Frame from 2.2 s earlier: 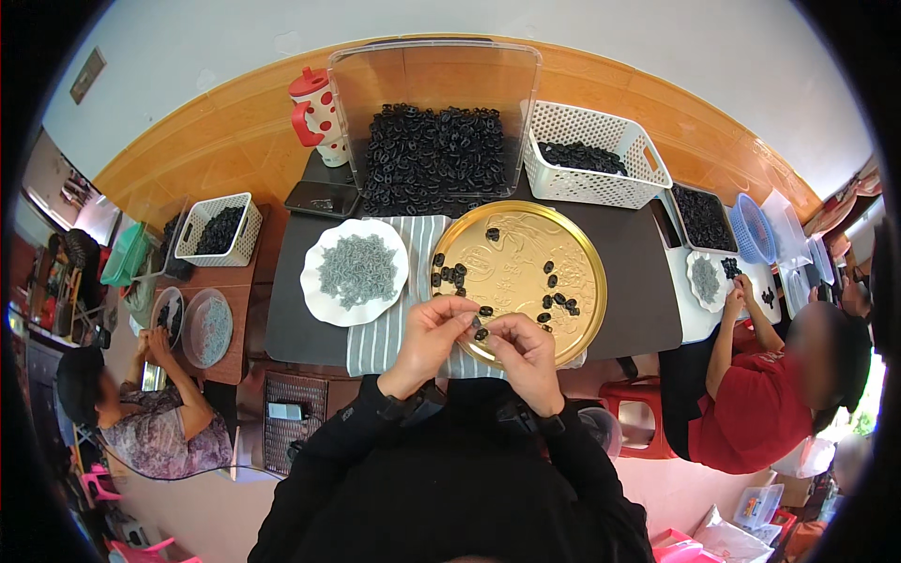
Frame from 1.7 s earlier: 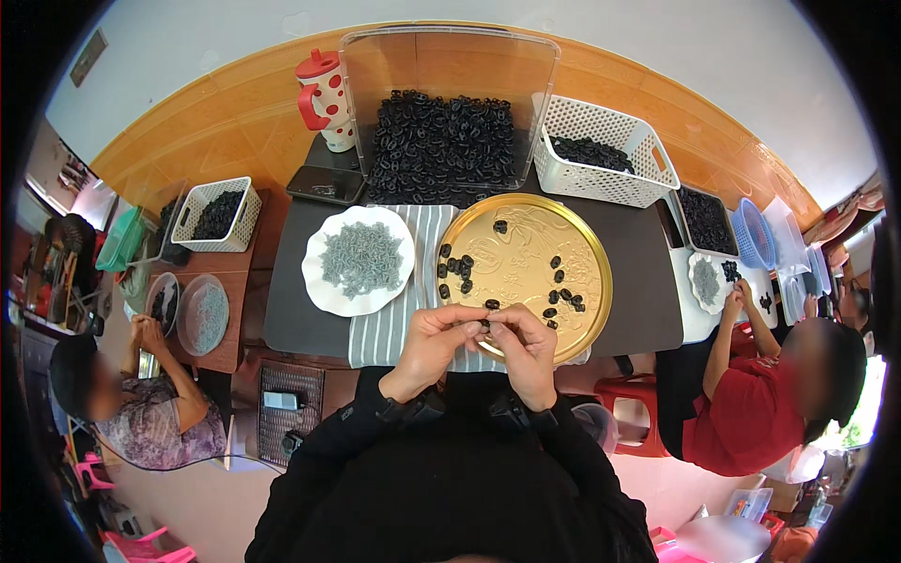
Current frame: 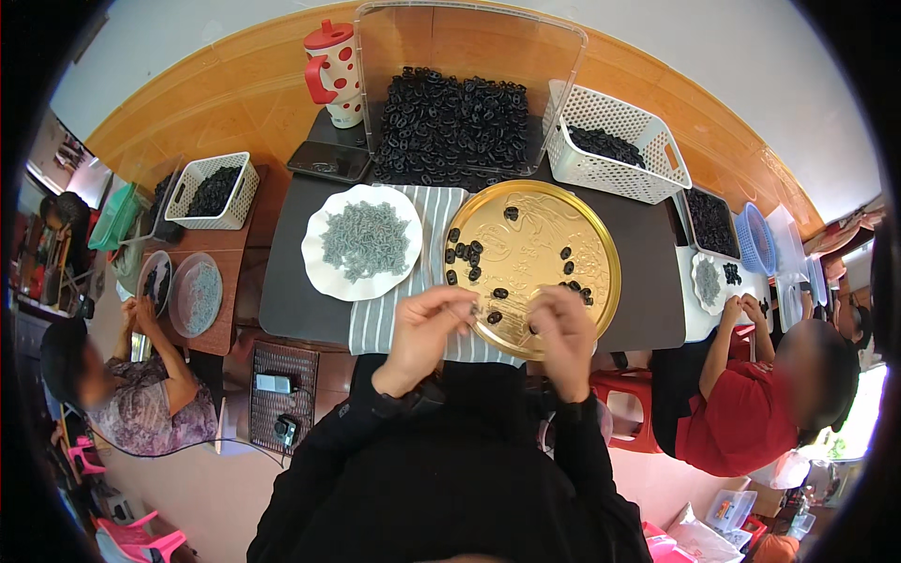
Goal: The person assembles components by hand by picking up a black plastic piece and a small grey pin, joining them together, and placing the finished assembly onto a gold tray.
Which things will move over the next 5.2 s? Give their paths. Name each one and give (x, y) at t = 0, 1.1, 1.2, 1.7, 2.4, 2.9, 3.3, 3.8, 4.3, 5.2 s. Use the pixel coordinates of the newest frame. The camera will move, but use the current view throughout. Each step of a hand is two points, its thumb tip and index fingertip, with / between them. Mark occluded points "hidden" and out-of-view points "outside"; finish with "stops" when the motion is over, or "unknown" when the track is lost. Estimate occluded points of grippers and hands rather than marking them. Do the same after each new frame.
black oval plastic piece: (500, 293) (519, 303) (525, 301) (525, 304) (520, 308) (520, 310) (520, 317) (515, 324) (507, 326) (505, 340)
small grey pin: (474, 305) (474, 320) (477, 322) (488, 325) (489, 324) (489, 324) (502, 324) (505, 325) hidden hidden
left hand: (468, 307)/(479, 297) (465, 318)/(474, 310) (469, 320)/(478, 311) (480, 323)/(490, 315) unknown
right hand: (537, 313)/(542, 295) (523, 304)/(519, 286) (528, 301)/(522, 284) (526, 309)/(525, 293) (526, 307)/(518, 298) (523, 318)/(514, 296) (525, 322)/(518, 300) (522, 331)/(520, 312) (512, 333)/(510, 315) (511, 348)/(506, 326)

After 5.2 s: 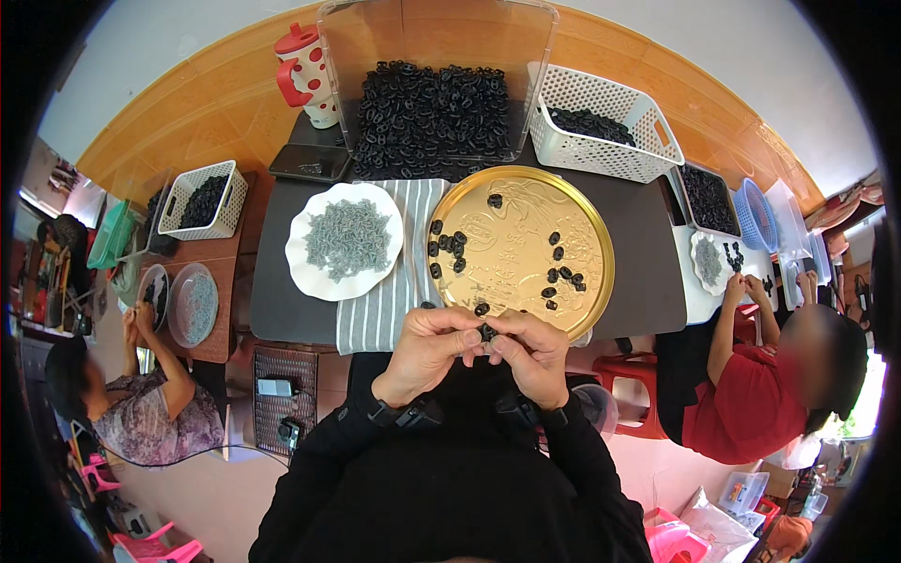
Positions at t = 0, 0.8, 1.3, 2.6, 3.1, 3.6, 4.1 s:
left hand: (473, 334)/(482, 325) (476, 327)/(486, 314) (480, 335)/(489, 317) (448, 329)/(453, 311) (439, 339)/(448, 325) (435, 335)/(442, 324) (424, 316)/(424, 300)
right hand: (496, 340)/(489, 318) (490, 336)/(494, 306) (486, 343)/(492, 311) (593, 155)/(587, 138) (465, 272)/(455, 258) (544, 273)/(541, 256) (564, 308)/(569, 300)

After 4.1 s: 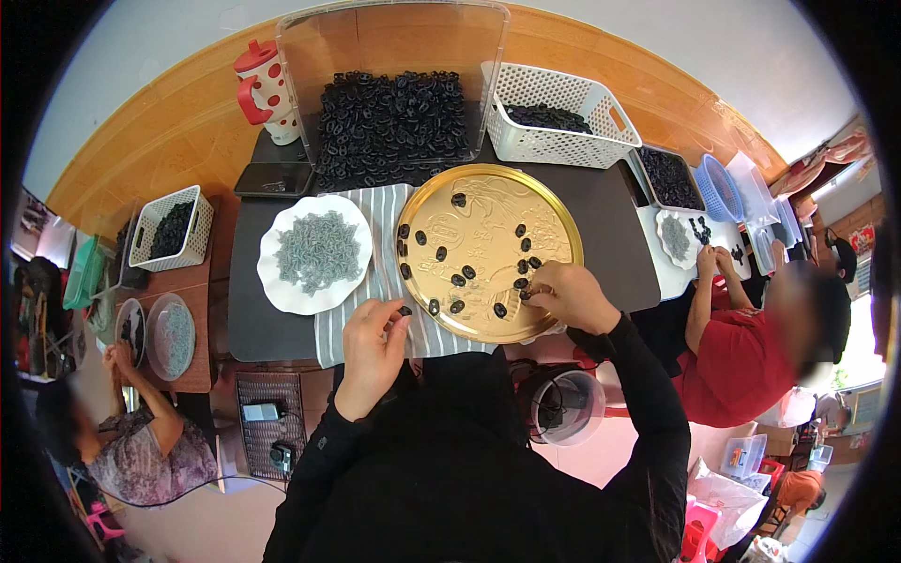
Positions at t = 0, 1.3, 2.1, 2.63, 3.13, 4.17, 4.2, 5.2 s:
black oval plastic piece: (525, 294) hidden (504, 304) (499, 310) (496, 314) (463, 303) stops
left hand: (403, 319)/(401, 303) (432, 301)/(432, 301) (429, 294)/(430, 292) (431, 295)/(434, 288) (427, 286)/(432, 277) (456, 312)/(458, 287) (456, 312)/(458, 286) (459, 314)/(461, 271)
right hand: (540, 297)/(544, 289) (532, 301)/(535, 294) (510, 305)/(506, 300) (505, 312)/(499, 310) (501, 316)/(498, 313) (471, 306)/(468, 298) stops

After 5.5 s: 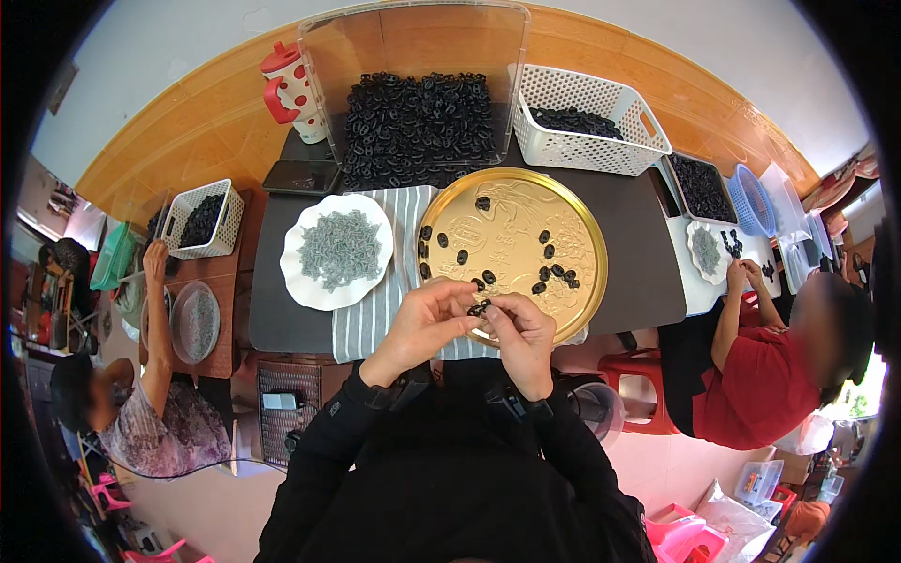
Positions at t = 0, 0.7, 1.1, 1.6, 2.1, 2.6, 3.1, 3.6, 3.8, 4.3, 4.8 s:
black oval plastic piece: hidden hidden hidden hidden hidden hidden hidden (515, 303) (515, 303) (514, 305) (484, 316)
left hand: (474, 322)/(478, 284) (474, 324)/(476, 321) (473, 326)/(481, 319) (458, 320)/(464, 311) (453, 324)/(460, 304) (453, 323)/(458, 307) (448, 321)/(454, 306) (461, 326)/(468, 311) (461, 327)/(468, 313) (470, 331)/(475, 311) (473, 333)/(478, 307)
right hand: (491, 311)/(489, 305) (490, 323)/(487, 315) (490, 338)/(484, 328) (512, 287)/(508, 278) (492, 292)/(488, 286) (491, 280)/(485, 274) (485, 277)/(476, 263) (528, 310)/(531, 306) (542, 296)/(536, 292) (519, 313)/(519, 309) (495, 319)/(489, 311)

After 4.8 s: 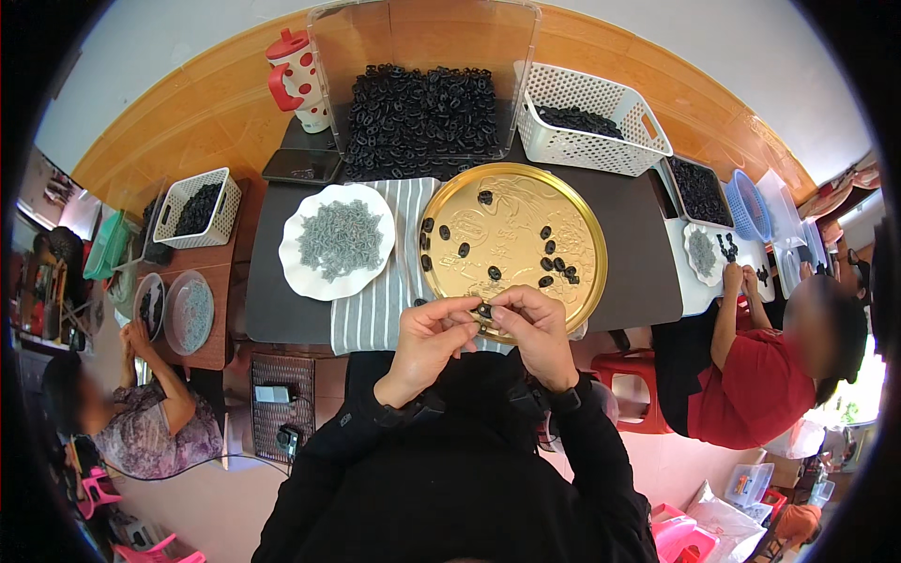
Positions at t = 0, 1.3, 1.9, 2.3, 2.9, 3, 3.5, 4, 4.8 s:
black oval plastic piece: (486, 310) (477, 313) (476, 321) (477, 321) (479, 326) (478, 329) (483, 326) hidden hidden
pair of black plastic pieces: (486, 197) (486, 197) (486, 197) (486, 197) (486, 197) (486, 197) (486, 197) (486, 197) (487, 247)
left hand: (474, 327)/(479, 300) (470, 323)/(474, 301) (475, 334)/(481, 307) (473, 333)/(480, 309) (476, 337)/(480, 315) (475, 339)/(479, 319) (480, 340)/(486, 317) (451, 335)/(455, 305) (438, 338)/(445, 318)
right hand: (497, 312)/(491, 304) (486, 320)/(485, 311) (489, 325)/(486, 318) (488, 326)/(483, 318) (489, 337)/(485, 319) (487, 339)/(485, 321) (492, 335)/(492, 320) (604, 138)/(595, 127) (500, 246)/(495, 240)

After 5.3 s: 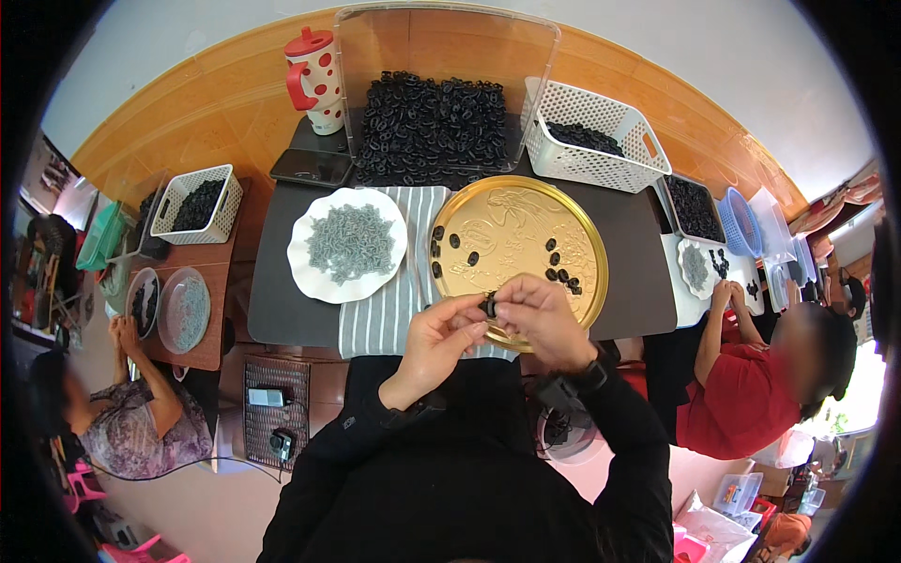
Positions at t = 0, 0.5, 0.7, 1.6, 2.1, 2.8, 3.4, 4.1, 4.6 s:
white scalloped plate of grey pins: (348, 243) (348, 243) (348, 243) (348, 243) (347, 244) (331, 240) stops
black rounded plastic piece: hidden hidden hidden hidden hidden (397, 251) (397, 251) (396, 251) (400, 269)
left hand: (479, 326)/(484, 300) (459, 337)/(465, 328) (453, 341)/(460, 328) (409, 331)/(416, 321) (384, 312)/(388, 295) (323, 288)/(329, 301) (356, 323)/(376, 320) (390, 289)/(399, 300) (392, 292)/(405, 287)
right hand: (500, 310)/(498, 304) (522, 305)/(519, 301) (508, 305)/(505, 300) (515, 312)/(521, 298) (514, 320)/(511, 315) (521, 322)/(520, 319) (467, 341)/(467, 328) (411, 255)/(412, 247) (413, 270)/(406, 260)

